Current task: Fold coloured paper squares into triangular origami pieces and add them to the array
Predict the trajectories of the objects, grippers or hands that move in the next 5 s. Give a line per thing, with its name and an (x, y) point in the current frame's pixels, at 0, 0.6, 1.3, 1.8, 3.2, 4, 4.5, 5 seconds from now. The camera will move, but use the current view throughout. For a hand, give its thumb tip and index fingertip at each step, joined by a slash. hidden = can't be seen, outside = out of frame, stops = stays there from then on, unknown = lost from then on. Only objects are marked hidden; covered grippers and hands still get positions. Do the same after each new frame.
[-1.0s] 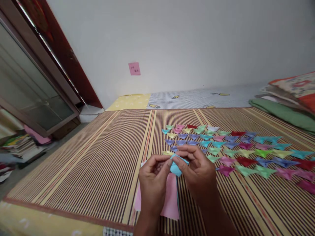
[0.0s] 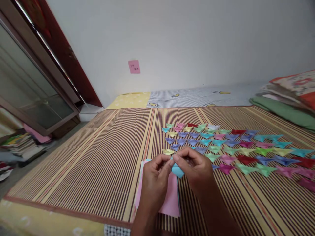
light blue origami paper: (177, 167) (169, 162) (175, 166) (177, 164) (166, 154) (173, 155) (167, 157) (167, 156)
left hand: (174, 159)/(177, 165) (166, 156)/(169, 162) (178, 162)/(174, 167) (172, 157)/(174, 169) (161, 155)/(159, 161) (168, 157)/(164, 148) (163, 160)/(164, 155) (164, 162)/(167, 156)
right hand: (174, 155)/(176, 162) (172, 156)/(171, 163) (176, 153)/(176, 160) (179, 151)/(179, 158) (171, 157)/(171, 152) (177, 154)/(171, 155) (176, 158)/(172, 159) (173, 158)/(171, 155)

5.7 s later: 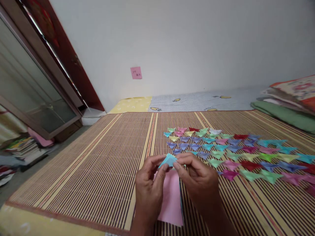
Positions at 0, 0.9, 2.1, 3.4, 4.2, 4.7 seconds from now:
light blue origami paper: (169, 161) (172, 164) (168, 164) (171, 167) (166, 162) (169, 163)
left hand: (168, 164)/(167, 159) (169, 165)/(174, 163) (168, 163)/(170, 170) (169, 164)/(168, 173) (163, 160)/(163, 167) (166, 160)/(167, 160)
right hand: (176, 162)/(176, 168) (174, 161)/(173, 157) (176, 162)/(176, 169) (173, 165)/(180, 178) (166, 172)/(172, 185) (172, 164)/(170, 169)

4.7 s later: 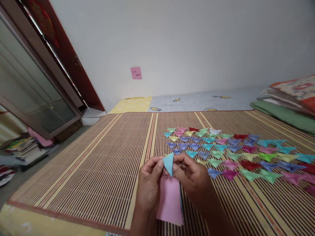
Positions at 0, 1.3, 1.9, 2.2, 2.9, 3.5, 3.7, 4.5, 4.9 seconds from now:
left hand: (166, 160)/(167, 160) (171, 164)/(170, 158) (169, 166)/(167, 161) (167, 163)/(168, 162) (169, 162)/(162, 160) (169, 164)/(168, 167) (171, 165)/(169, 169) (163, 160)/(161, 165) (167, 161)/(165, 164)
right hand: (172, 164)/(170, 168) (179, 163)/(176, 163) (175, 164)/(172, 164) (172, 164)/(170, 166) (171, 163)/(173, 166) (170, 163)/(170, 166) (171, 163)/(171, 170) (165, 170)/(169, 172) (170, 165)/(172, 168)

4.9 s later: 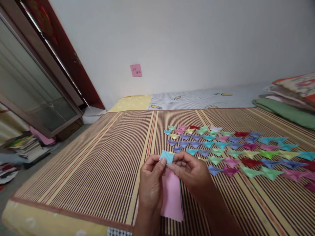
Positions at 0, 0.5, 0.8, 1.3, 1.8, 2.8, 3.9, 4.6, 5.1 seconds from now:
light blue origami paper: (167, 158) (169, 160) (165, 159) (166, 156) (167, 158) (165, 158) (168, 164) (170, 163) (169, 159)
left hand: (167, 158)/(165, 161) (167, 161)/(168, 157) (165, 159)/(166, 160) (166, 161)/(167, 164) (167, 160)/(163, 165) (166, 158)/(165, 163) (171, 163)/(169, 169) (173, 162)/(171, 170) (171, 159)/(172, 166)
right hand: (170, 162)/(173, 165) (177, 160)/(174, 168) (172, 161)/(168, 163) (171, 161)/(170, 164) (172, 162)/(173, 167) (172, 161)/(170, 161) (173, 162)/(174, 170) (172, 160)/(176, 169) (173, 157)/(175, 166)

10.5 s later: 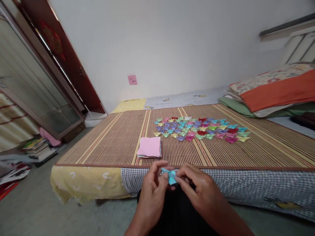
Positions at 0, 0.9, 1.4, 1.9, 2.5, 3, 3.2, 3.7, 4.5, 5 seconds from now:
left hand: (169, 170)/(170, 165) (174, 181)/(174, 189) (166, 177)/(170, 182) (165, 176)/(172, 180) (167, 177)/(174, 181) (168, 175)/(174, 178) (171, 175)/(174, 170) (172, 172)/(173, 171) (171, 169)/(173, 170) (168, 170)/(172, 170)
right hand: (179, 176)/(179, 186) (174, 177)/(174, 185) (183, 173)/(182, 180) (179, 174)/(177, 177) (180, 171)/(181, 177) (181, 172)/(182, 177) (182, 172)/(182, 176) (182, 172)/(182, 177) (176, 175)/(174, 181) (177, 180)/(174, 173)

